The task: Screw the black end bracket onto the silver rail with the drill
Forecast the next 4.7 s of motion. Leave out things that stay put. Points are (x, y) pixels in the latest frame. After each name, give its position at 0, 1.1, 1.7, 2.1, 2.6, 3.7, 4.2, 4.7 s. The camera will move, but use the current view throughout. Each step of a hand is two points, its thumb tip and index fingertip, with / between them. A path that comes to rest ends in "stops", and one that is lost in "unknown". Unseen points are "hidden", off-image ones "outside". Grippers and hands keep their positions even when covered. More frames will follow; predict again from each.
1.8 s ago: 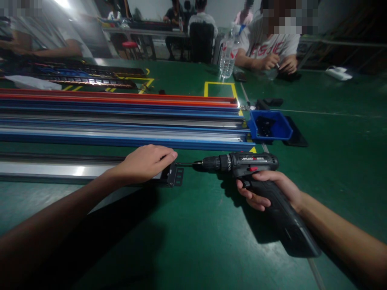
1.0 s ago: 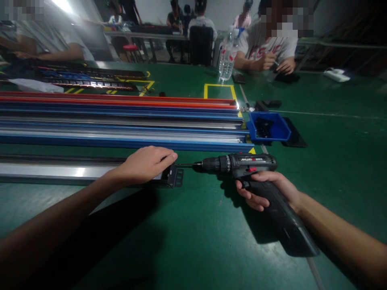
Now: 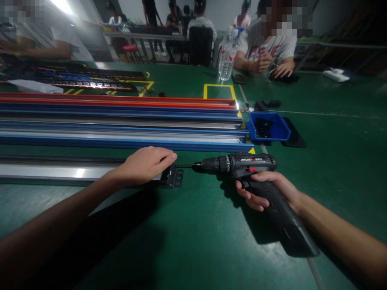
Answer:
right hand: (251, 176)/(239, 186) (252, 177)/(238, 186) (252, 180)/(242, 190) (252, 179)/(237, 189) (251, 182)/(243, 193) (251, 183)/(242, 193) (251, 182)/(241, 191) (251, 180)/(241, 190)

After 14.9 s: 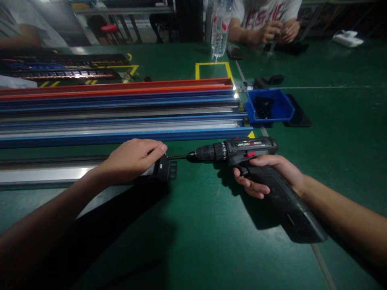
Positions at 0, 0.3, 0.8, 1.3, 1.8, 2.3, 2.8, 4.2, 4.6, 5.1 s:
right hand: (250, 162)/(237, 174) (250, 162)/(238, 173) (250, 162)/(237, 174) (251, 162)/(237, 174) (250, 162)/(237, 174) (250, 162)/(236, 174) (251, 161)/(236, 174) (251, 167)/(242, 180) stops

